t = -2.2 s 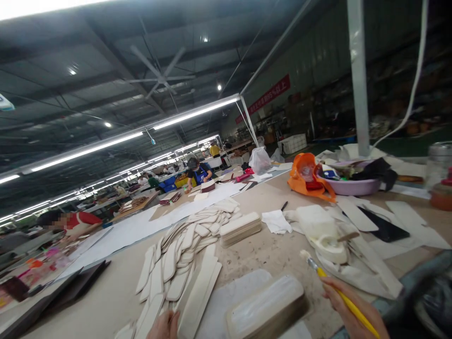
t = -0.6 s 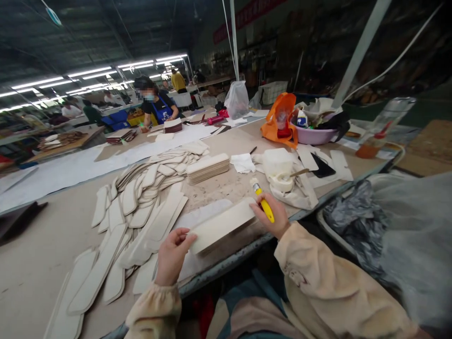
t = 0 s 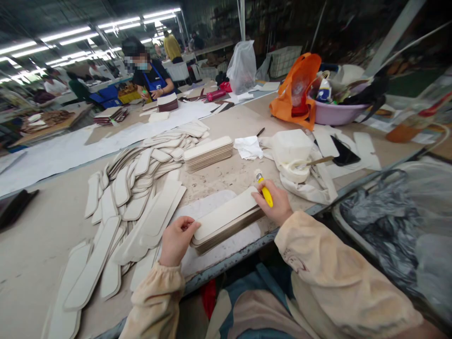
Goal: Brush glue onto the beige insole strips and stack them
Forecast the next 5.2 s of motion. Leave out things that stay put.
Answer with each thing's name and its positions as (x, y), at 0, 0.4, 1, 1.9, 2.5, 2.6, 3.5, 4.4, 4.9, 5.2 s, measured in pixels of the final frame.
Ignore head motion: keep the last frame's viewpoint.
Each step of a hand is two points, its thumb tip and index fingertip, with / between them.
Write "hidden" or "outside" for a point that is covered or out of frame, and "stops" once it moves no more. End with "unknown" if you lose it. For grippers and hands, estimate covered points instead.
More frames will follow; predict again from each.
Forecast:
yellow glue brush: (265, 191) (264, 193) (267, 194) (265, 196) (264, 187) (263, 174) (267, 164) stops
thin beige insole strip: (225, 215) (224, 216) (224, 217) (225, 216) (218, 217) (216, 212) (259, 216) stops
wider beige insole backing strip: hidden hidden hidden hidden (220, 219) (218, 215) (262, 217) stops
left hand: (199, 222)/(195, 224) (199, 223)/(194, 225) (198, 224)/(195, 220) (198, 224)/(197, 221) (200, 223)/(195, 204) (206, 221)/(202, 200) (255, 214)/(250, 207) (273, 241)/(274, 240) (268, 239)/(276, 241) (275, 251)/(275, 242)
right hand: (254, 194)/(258, 192) (255, 197)/(258, 194) (257, 199)/(261, 191) (256, 200)/(259, 195) (248, 194)/(257, 187) (243, 183)/(254, 174) (253, 170)/(261, 163) stops

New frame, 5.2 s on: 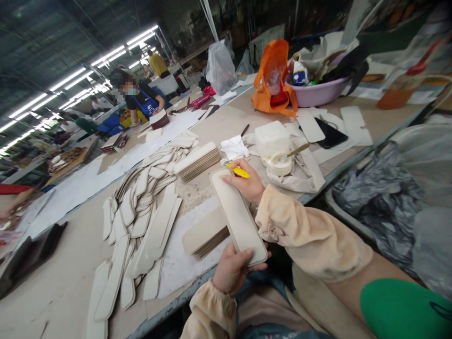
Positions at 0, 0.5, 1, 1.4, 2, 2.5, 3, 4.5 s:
left hand: (254, 250)/(259, 241) (251, 250)/(258, 242) (243, 254)/(256, 241) (254, 251)/(261, 244) (253, 250)/(259, 244) (230, 224)/(239, 218) (244, 226)/(245, 220) (236, 216)/(240, 210)

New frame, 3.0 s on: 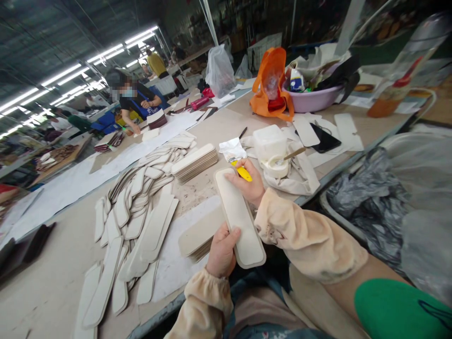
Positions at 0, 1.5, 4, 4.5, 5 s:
yellow glue brush: (242, 170) (238, 173) hidden (245, 193) (214, 224)
thin beige insole strip: (239, 218) (237, 222) outside (7, 330) (7, 330)
wider beige insole backing strip: (239, 219) (235, 226) (50, 337) (38, 334) (16, 328)
left hand: (243, 227)/(243, 222) (235, 217)/(238, 212) (56, 306)/(67, 298) (99, 289)/(91, 282) (195, 252)/(178, 229)

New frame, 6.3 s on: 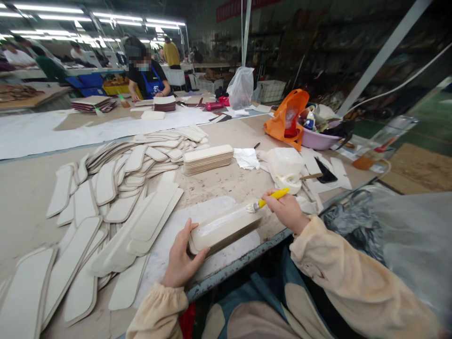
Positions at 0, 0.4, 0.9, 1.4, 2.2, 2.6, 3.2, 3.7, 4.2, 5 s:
yellow glue brush: (270, 199) (271, 202) (227, 225) (271, 206) (240, 240) (233, 237) (237, 230) (230, 235) (271, 213) (265, 228)
right hand: (265, 196)/(264, 203) (263, 199)/(262, 204) (224, 222)/(225, 228) (267, 204)/(265, 208) (232, 237)/(228, 236) (231, 239)/(231, 239) (230, 229)/(228, 233) (225, 233)/(224, 238) (265, 209)/(263, 215) (258, 226)/(254, 220)

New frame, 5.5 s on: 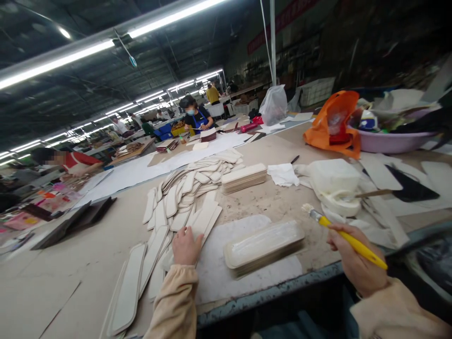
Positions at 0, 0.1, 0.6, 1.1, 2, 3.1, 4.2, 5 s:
yellow glue brush: (344, 236) (346, 237) (355, 236) (323, 229) (305, 220) (308, 224) (309, 209) (316, 199)
wider beige insole backing strip: (264, 243) (264, 243) (264, 243) (264, 243) (264, 243) hidden (259, 236) (299, 261)
thin beige insole strip: (203, 218) (204, 220) (195, 217) (271, 246) (262, 238) (260, 242) (261, 232) (311, 258)
left hand: (200, 234)/(193, 228) (200, 234)/(194, 230) (188, 233)/(187, 234) (248, 253)/(247, 253) (223, 240)/(223, 236) (230, 265)/(235, 257) (249, 237)/(245, 222) (295, 263)/(318, 273)
right hand: (333, 232)/(330, 227) (334, 232)/(331, 228) (338, 232)/(333, 226) (303, 232)/(315, 226) (290, 222)/(299, 220) (295, 229)/(302, 221) (289, 215)/(302, 207) (299, 203)/(307, 198)

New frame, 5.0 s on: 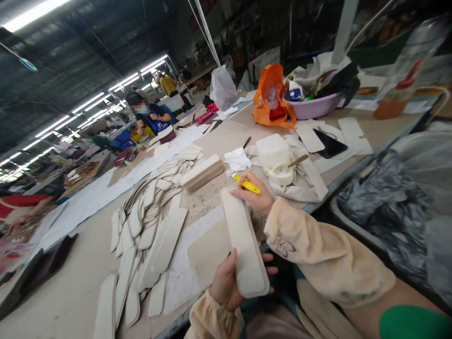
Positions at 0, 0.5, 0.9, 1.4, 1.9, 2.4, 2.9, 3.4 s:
left hand: (235, 249)/(259, 249) (259, 262)/(263, 263) (258, 264)/(261, 264) (244, 255)/(262, 261) (257, 275)/(262, 265) (253, 275)/(260, 267) (252, 279)/(259, 269) (256, 281)/(260, 271)

